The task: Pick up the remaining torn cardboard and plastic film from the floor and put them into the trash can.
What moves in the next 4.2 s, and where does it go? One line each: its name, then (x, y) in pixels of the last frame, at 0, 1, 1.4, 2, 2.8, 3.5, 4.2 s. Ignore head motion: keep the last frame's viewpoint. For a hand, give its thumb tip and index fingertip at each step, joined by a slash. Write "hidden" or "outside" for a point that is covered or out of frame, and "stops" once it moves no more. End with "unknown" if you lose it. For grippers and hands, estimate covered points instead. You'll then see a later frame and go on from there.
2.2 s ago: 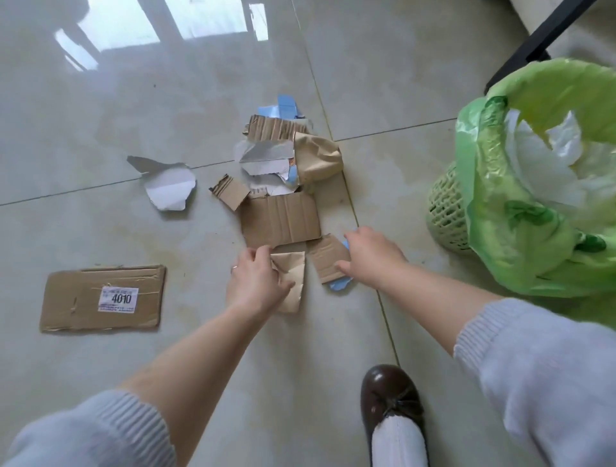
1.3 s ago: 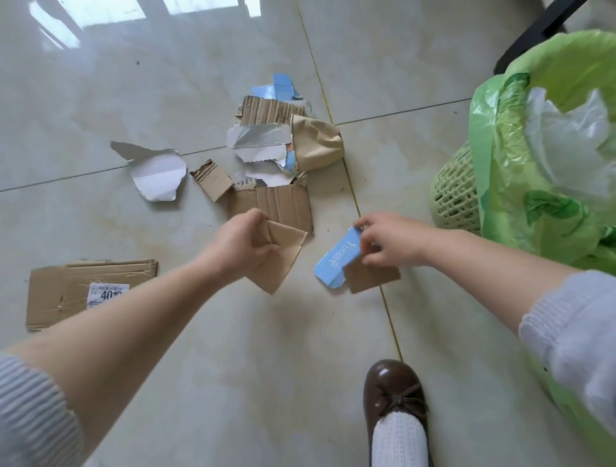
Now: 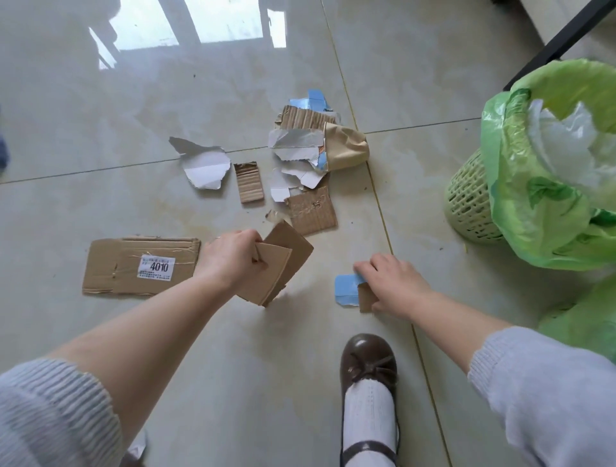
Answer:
brown cardboard pieces: (271, 268) (266, 207) (262, 206) (201, 172) (216, 174) (306, 217) hidden
blue and brown cardboard scraps: (354, 293) (344, 168) (354, 176) (323, 214) (315, 221) (485, 289) hidden
left hand: (261, 257)/(258, 243) (260, 195)/(256, 182) (252, 198)/(251, 183) (198, 170)/(187, 162) (216, 172)/(205, 163) (305, 220)/(300, 196) unknown
right hand: (371, 301)/(359, 265) (340, 171)/(343, 156) (351, 171)/(366, 134) (319, 202)/(320, 197) (307, 206)/(315, 201) (514, 256)/(521, 259) unknown

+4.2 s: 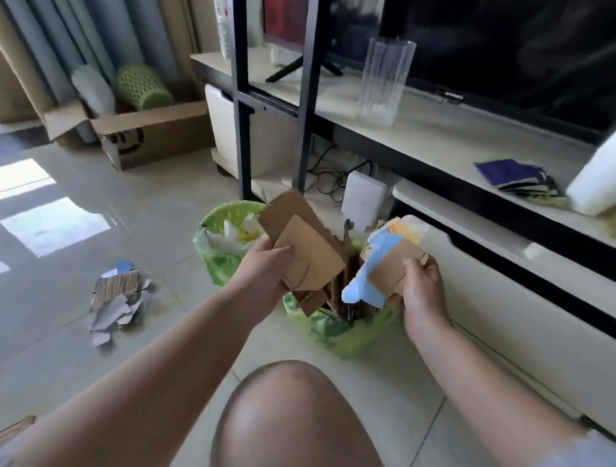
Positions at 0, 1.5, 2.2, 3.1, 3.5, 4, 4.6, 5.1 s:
brown cardboard pieces: (303, 250) (350, 259) (344, 251) hidden hidden hidden hidden hidden
blue and brown cardboard scraps: (385, 267) (378, 266) (371, 265) hidden hidden hidden hidden hidden
flat cardboard with 4010 label: (14, 428) (14, 428) (14, 428) (14, 428) (14, 428) (14, 428) outside (56, 357)
left hand: (293, 250)/(301, 235) (368, 252)/(359, 249) (358, 259)/(344, 242) outside outside outside outside outside
right hand: (404, 261)/(400, 253) (359, 269)/(353, 255) (356, 267)/(356, 259) (110, 352)/(108, 333) (21, 465)/(18, 448) outside/(11, 454) outside (61, 361)/(66, 353)

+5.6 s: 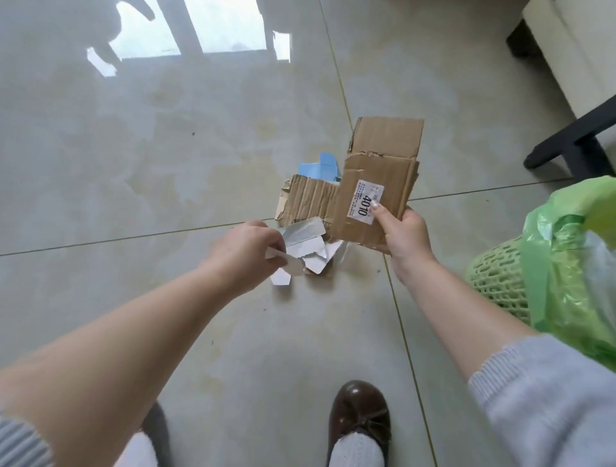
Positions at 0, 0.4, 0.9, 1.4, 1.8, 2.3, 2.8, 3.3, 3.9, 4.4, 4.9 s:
flat cardboard with 4010 label: (377, 185) (320, 188) (359, 170) (375, 156) (330, 164) (377, 154) (318, 203) (391, 169) (429, 174) (521, 155) hidden
white torn paperboard scraps: (286, 261) (299, 253) (291, 241) (289, 204) (290, 215) (254, 194) (236, 233) (256, 246) (303, 261) (273, 226) hidden
corrugated cardboard piece: (311, 200) (311, 200) (315, 183) (333, 174) (303, 183) (336, 170) (303, 237) (348, 180) (385, 176) (431, 172) hidden
left hand: (283, 253)/(283, 253) (291, 248)/(292, 244) (282, 243)/(284, 232) (291, 204)/(289, 201) (288, 210)/(283, 204) (253, 193)/(241, 179) (236, 234)/(242, 228) (259, 247)/(266, 240) (299, 259)/(291, 257) (269, 207)/(268, 185) unknown
right hand: (371, 204)/(370, 205) (327, 196)/(333, 193) (359, 182)/(365, 175) (367, 169)/(365, 167) (334, 177)/(340, 174) (374, 174)/(374, 169) (328, 211)/(332, 206) (382, 184)/(386, 180) (419, 188)/(421, 185) (491, 198)/(506, 182) unknown

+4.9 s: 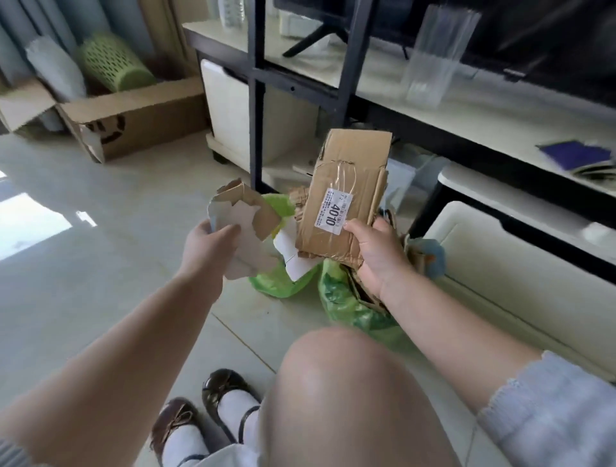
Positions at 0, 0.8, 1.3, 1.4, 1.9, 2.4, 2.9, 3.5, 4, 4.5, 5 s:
flat cardboard with 4010 label: (344, 197) (350, 192) (367, 219) (366, 219) (374, 228) (367, 239) (367, 239) hidden hidden hidden hidden
white torn paperboard scraps: (243, 234) (337, 221) (351, 237) (353, 237) (364, 236) hidden hidden hidden hidden hidden hidden
clear plastic film: (154, 313) (154, 313) (154, 313) (154, 313) (154, 313) (154, 313) (154, 313) (154, 313) (162, 320) (190, 263) (277, 221)
left hand: (238, 233)/(244, 224) (345, 228)/(353, 220) (373, 246)/(375, 244) (368, 244)/(374, 238) (374, 236)/(371, 230) (366, 243)/(372, 250) (181, 222)/(184, 220) (118, 317)/(117, 311) (141, 319)/(142, 316) (177, 255)/(187, 262) (256, 222)/(264, 221)
right hand: (339, 226)/(340, 216) (359, 233)/(353, 202) (375, 254)/(376, 246) (369, 248)/(375, 244) (397, 259)/(390, 256) (383, 266)/(386, 263) (260, 255)/(253, 239) (173, 306)/(162, 292) (168, 314)/(167, 311) (192, 265)/(193, 261) (286, 208)/(274, 210)

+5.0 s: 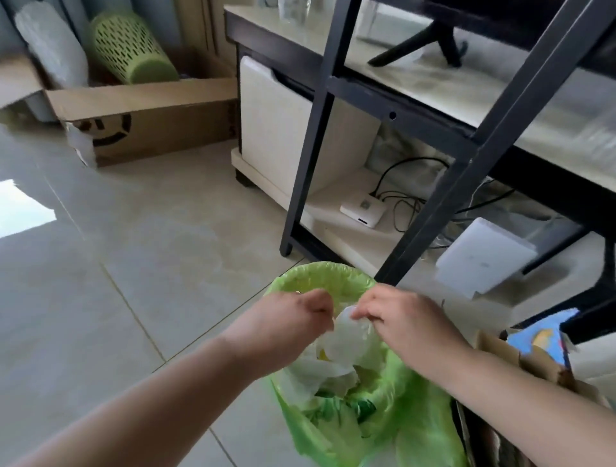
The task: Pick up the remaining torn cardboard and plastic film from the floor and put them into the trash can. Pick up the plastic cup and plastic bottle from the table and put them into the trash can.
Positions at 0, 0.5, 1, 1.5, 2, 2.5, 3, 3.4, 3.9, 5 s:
clear plastic film: (346, 332) (332, 340) (345, 333) stops
left hand: (313, 332)/(326, 331) (321, 360)/(326, 325) (367, 287)/(364, 278) unknown
right hand: (367, 314)/(345, 313) (351, 370)/(337, 341) (431, 329)/(408, 285) unknown

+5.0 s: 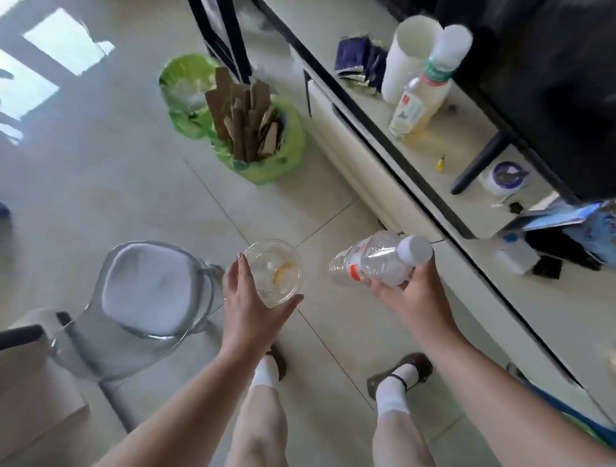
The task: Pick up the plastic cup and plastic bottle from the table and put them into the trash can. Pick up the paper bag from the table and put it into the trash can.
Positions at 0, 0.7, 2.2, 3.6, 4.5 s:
clear plastic cup with straw: (270, 272) (112, 154) (200, 93) hidden hidden
plastic bottle with white cap: (377, 259) (172, 57) (188, 61) outside hidden
left hand: (301, 292)/(240, 248) (113, 137)/(61, 120) (179, 90)/(189, 62) (172, 34)/(212, 23) outside
right hand: (359, 276)/(390, 247) (159, 64)/(208, 61) (196, 90)/(212, 73) (207, 97)/(264, 140) outside

